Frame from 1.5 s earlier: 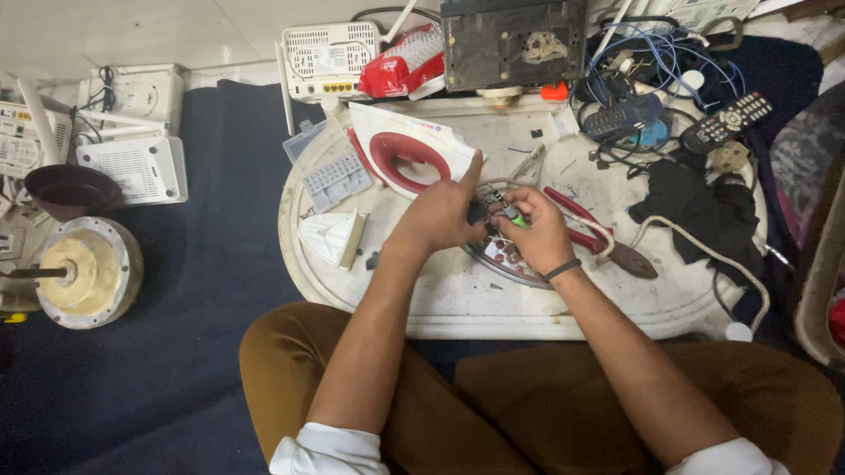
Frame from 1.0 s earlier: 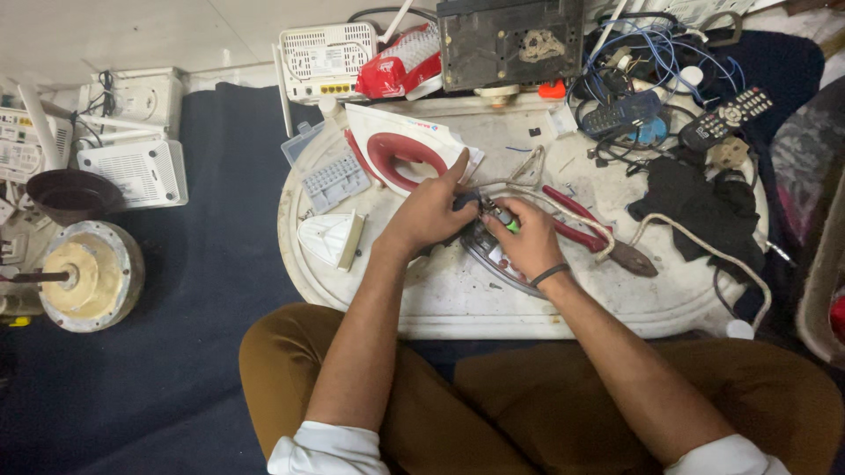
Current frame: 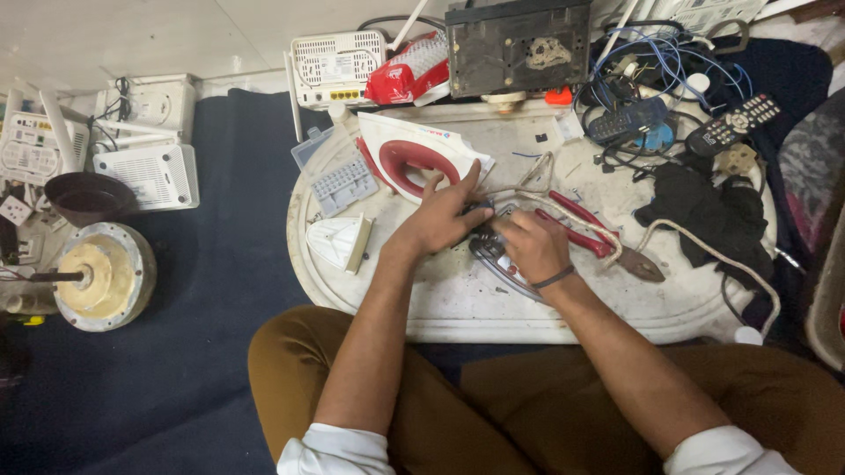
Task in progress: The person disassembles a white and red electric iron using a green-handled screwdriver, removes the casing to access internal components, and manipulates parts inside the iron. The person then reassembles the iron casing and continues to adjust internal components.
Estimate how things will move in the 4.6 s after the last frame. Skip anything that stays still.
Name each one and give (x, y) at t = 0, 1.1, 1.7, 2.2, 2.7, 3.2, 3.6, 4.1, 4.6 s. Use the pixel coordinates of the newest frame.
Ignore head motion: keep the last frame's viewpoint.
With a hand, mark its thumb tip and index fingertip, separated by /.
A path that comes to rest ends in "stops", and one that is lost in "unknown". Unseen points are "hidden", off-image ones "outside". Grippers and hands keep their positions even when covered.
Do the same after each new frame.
green-handled screwdriver: hidden (498, 240) (514, 241) (527, 226) (536, 222) (520, 239) (522, 239) (524, 227) (524, 230)
metal iron soleplate with internal parts: (507, 260) (507, 265) (518, 266) stops
black plastic iron inner cover: (473, 215) (470, 218) (448, 247) hidden hidden hidden hidden (402, 271) (397, 270)
left hand: (488, 216)/(476, 162) (490, 222)/(477, 159) (472, 208)/(481, 178) (483, 231)/(484, 227) (480, 230)/(485, 228) (481, 232)/(485, 227) (483, 232)/(487, 229) (486, 226)/(484, 219) (478, 228)/(482, 225)
right hand: (507, 237)/(492, 222) (492, 248)/(500, 228) (501, 251)/(504, 229) (503, 236)/(505, 234) (511, 228)/(509, 222) (500, 255)/(504, 241) (505, 253)/(509, 237) (505, 234)/(508, 228) (507, 241)/(512, 234)

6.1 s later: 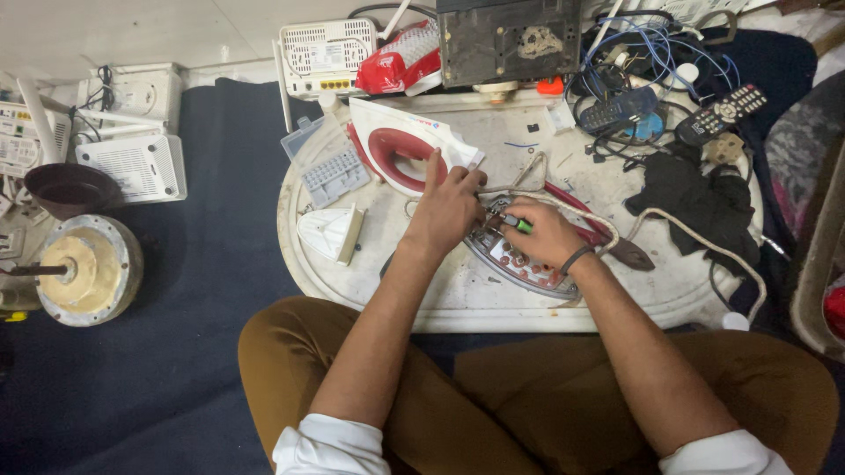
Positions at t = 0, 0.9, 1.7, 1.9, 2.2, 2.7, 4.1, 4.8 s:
left hand: (478, 219)/(480, 224) (489, 222)/(475, 220) (478, 217)/(479, 218) (478, 217)/(481, 219) (485, 221)/(481, 220) (483, 226)/(482, 218) (501, 216)/(489, 203) (484, 217)/(483, 220)
right hand: (503, 231)/(503, 219) (489, 241)/(495, 229) (490, 233)/(500, 226) (489, 234)/(500, 227) (492, 234)/(498, 223) (500, 235)/(497, 224) (493, 229)/(504, 218) (494, 231)/(504, 215)

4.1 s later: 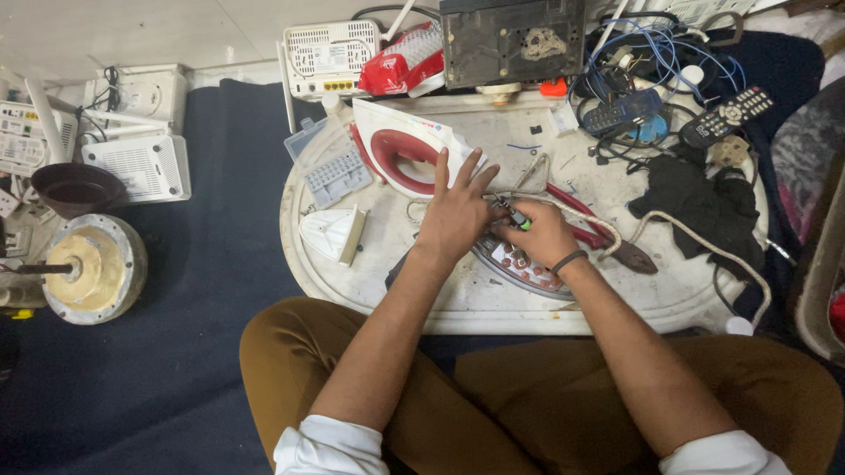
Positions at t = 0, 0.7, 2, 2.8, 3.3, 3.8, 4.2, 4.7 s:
left hand: (502, 217)/(490, 204) (485, 218)/(484, 221) (487, 218)/(486, 220) (488, 229)/(487, 216) (483, 226)/(488, 219) (476, 212)/(485, 212) (478, 215)/(483, 211) (488, 223)/(487, 213)

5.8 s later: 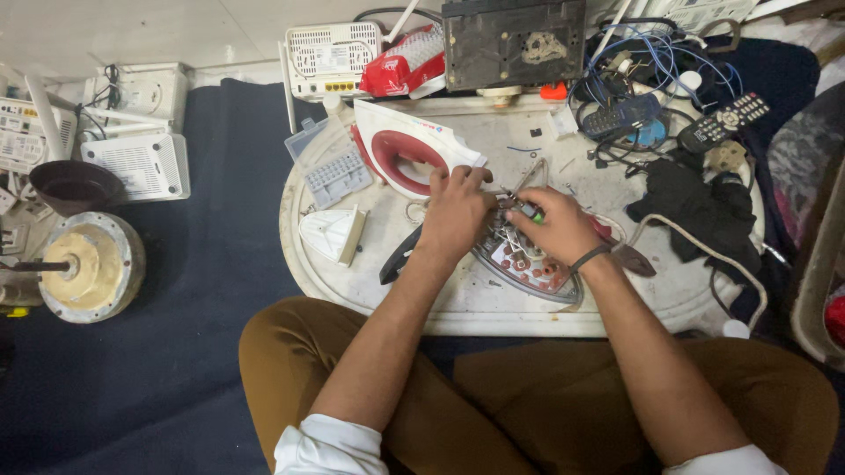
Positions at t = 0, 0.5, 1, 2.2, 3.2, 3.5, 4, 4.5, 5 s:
green-handled screwdriver: (531, 211) (528, 213) (528, 214) (529, 222) (529, 222) (530, 223) (531, 219) (530, 218) (544, 250)
left hand: (486, 212)/(493, 206) (490, 216)/(495, 206) (459, 200)/(463, 182) (495, 221)/(504, 203) (495, 218)/(500, 209) (495, 223)/(503, 211) (493, 225)/(501, 216) stops
right hand: (510, 218)/(517, 202) (505, 217)/(513, 206) (506, 216)/(513, 205) (509, 228)/(517, 227) (512, 231)/(514, 235) (512, 228)/(515, 234) (513, 226)/(515, 227) (514, 228)/(515, 229) (519, 234)/(515, 236)

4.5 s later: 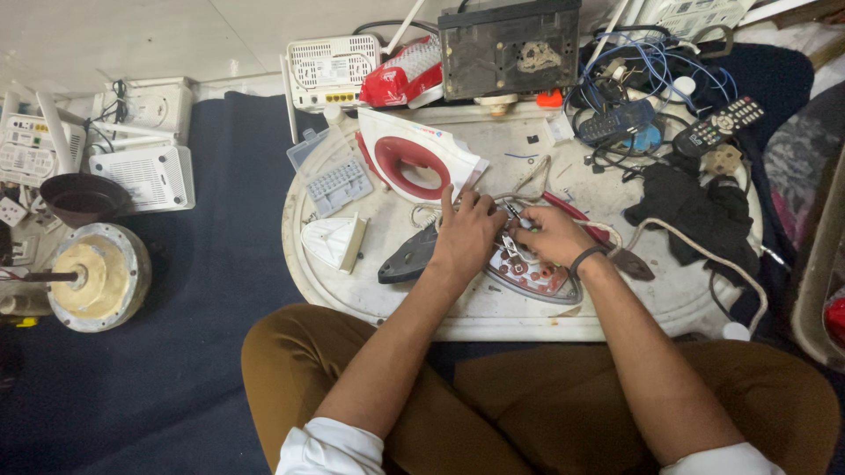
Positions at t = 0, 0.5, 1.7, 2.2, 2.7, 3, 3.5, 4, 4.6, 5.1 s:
green-handled screwdriver: (526, 222) (540, 253) (549, 224) (551, 210) (545, 202) (542, 204) (549, 201) (547, 185) (512, 222) (508, 227)
metal iron soleplate with internal parts: (528, 263) (528, 264) (526, 261) (526, 261) (525, 261) (524, 261) (525, 260) (526, 252) (518, 255) (510, 256)
black plastic iron inner cover: (411, 257) (411, 257) (409, 257) (409, 258) (408, 257) (407, 258) (402, 257) (380, 258) (372, 257) (373, 261)
left hand: (491, 227)/(498, 220) (491, 228)/(500, 223) (490, 228)/(495, 221) (488, 228)/(492, 221) (489, 226)/(491, 219) (488, 225)/(491, 219) (486, 230)/(492, 221) (479, 231)/(483, 223) stops
right hand: (510, 231)/(511, 233) (515, 238)/(511, 239) (538, 234)/(535, 218) (539, 221)/(540, 204) (532, 216)/(537, 197) (527, 218)/(533, 200) (532, 214)/(539, 192) (537, 191)/(547, 157) (499, 242)/(501, 226) (492, 240)/(503, 241)

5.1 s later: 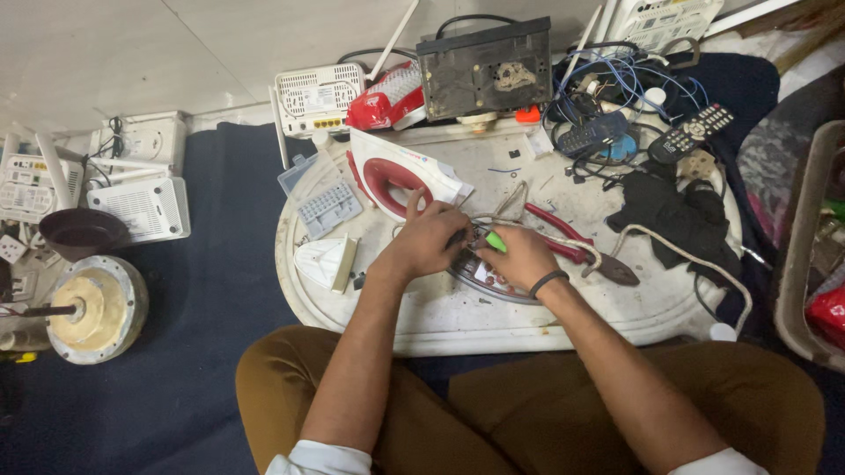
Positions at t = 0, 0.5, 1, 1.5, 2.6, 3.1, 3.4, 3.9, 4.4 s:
black plastic iron inner cover: (362, 280) (372, 280) (373, 281) (375, 283) (377, 285) (382, 284) (384, 284) (381, 284) (377, 282)

